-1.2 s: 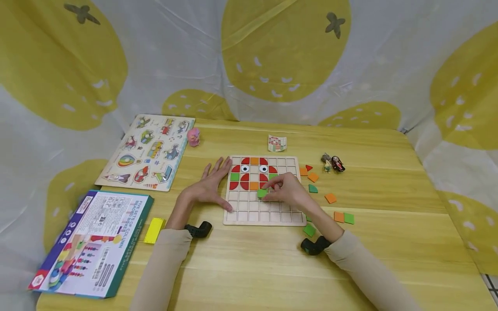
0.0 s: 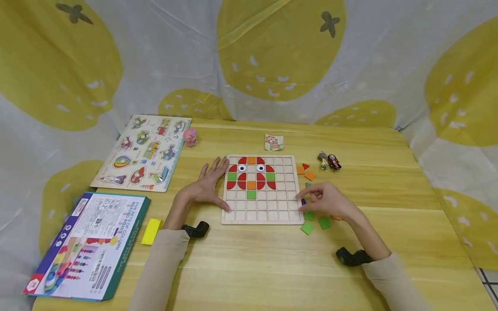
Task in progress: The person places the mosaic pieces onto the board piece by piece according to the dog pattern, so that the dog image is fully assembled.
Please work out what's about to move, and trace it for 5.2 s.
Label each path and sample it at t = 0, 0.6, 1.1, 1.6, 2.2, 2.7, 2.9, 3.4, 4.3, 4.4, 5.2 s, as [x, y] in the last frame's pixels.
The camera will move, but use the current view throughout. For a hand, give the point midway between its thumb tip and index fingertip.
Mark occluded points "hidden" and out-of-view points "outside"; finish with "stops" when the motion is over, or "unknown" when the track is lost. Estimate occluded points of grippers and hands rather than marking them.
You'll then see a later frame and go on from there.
green square tile: [309, 215] [309, 215] [314, 201] [318, 192] [300, 191] [254, 204] stops
green square tile: [307, 227] [306, 227] [314, 210] [315, 207] [315, 207] [315, 207] [315, 207] [315, 207] [312, 203] [311, 203] [253, 215]
right hand: [292, 206] [303, 220] [311, 202] [316, 192] [298, 194] [252, 207] [251, 206] [248, 206] [310, 207] [309, 206] [251, 218]

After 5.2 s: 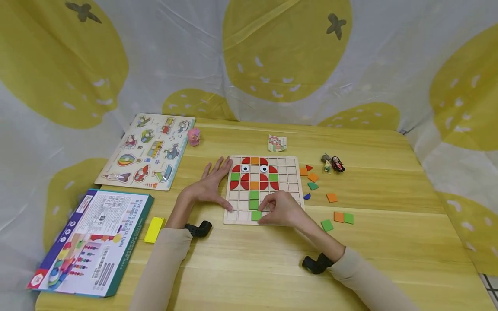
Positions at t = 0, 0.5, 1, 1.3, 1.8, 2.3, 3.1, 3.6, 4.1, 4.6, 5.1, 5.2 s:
orange square tile: [332, 198] [332, 198] [332, 198] [332, 198] [314, 191] [267, 196] stops
orange square tile: [313, 177] [313, 177] [313, 177] [313, 177] [313, 177] [313, 177] [313, 177] [313, 176] [314, 179] [300, 182] [276, 195] [276, 195]
right hand: [254, 218] [249, 217] [286, 197] [326, 196] [309, 195] [261, 198] [262, 193] [308, 176] [310, 181] [297, 185] [274, 197] [273, 197]

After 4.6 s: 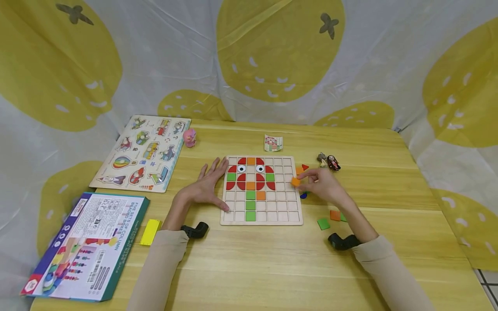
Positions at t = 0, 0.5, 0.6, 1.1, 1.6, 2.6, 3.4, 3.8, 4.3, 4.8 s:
orange square tile: [296, 181] [273, 195] stops
orange square tile: [300, 171] [300, 171] [300, 171] [300, 171] [297, 174] [292, 180] [262, 205] stops
orange square tile: [335, 215] [335, 215] [335, 215] [335, 215] [335, 215] [335, 215] [335, 215] [335, 215] [335, 215] [327, 199]
right hand: [293, 184] [270, 197] [270, 197] [267, 197] [284, 178] [286, 183] [257, 206] [268, 201] [331, 214] [322, 202]

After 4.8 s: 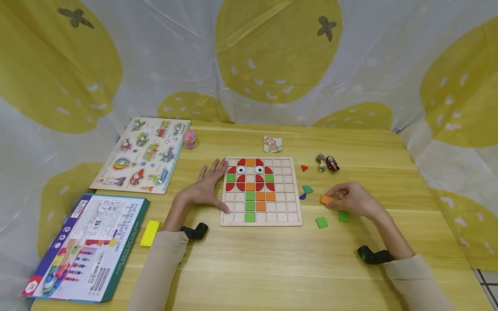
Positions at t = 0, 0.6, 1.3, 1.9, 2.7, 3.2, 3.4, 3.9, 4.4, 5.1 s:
orange square tile: [326, 200] [273, 206] stops
teal quarter-circle tile: [307, 189] [307, 189] [307, 189] [307, 189] [291, 191] [281, 196] stops
right hand: [321, 203] [269, 208] [269, 206] [303, 191] [286, 193] [276, 197] [276, 198] [291, 190] [299, 198] [298, 201]

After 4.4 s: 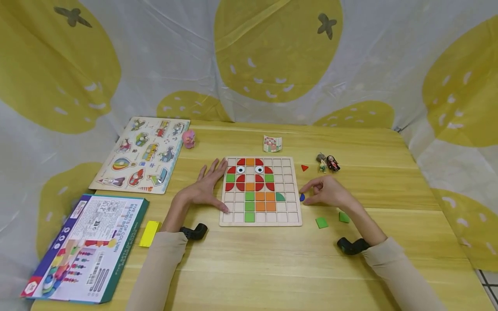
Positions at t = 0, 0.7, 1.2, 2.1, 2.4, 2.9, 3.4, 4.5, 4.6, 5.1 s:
blue semicircle tile: [302, 197] [303, 199] [291, 198] stops
green square tile: [321, 223] [321, 223] [321, 223] [321, 223] [321, 223] [316, 212] [294, 204] [281, 206] stops
right hand: [299, 199] [298, 201] [286, 201] [290, 197] [314, 216] [314, 213] [291, 207] [278, 209] [278, 209] [285, 187]

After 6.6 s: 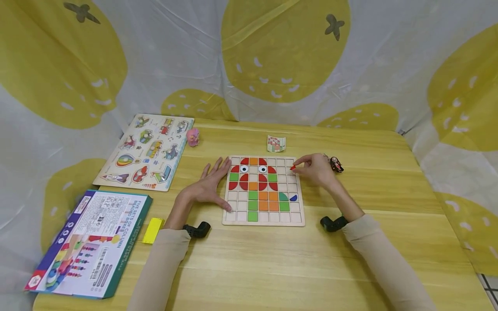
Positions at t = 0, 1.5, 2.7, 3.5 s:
red triangle tile: [293, 168] [253, 171] stops
green square tile: [347, 218] [347, 218] [338, 209] [287, 215]
right hand: [288, 168] [247, 171] [337, 211] [286, 218]

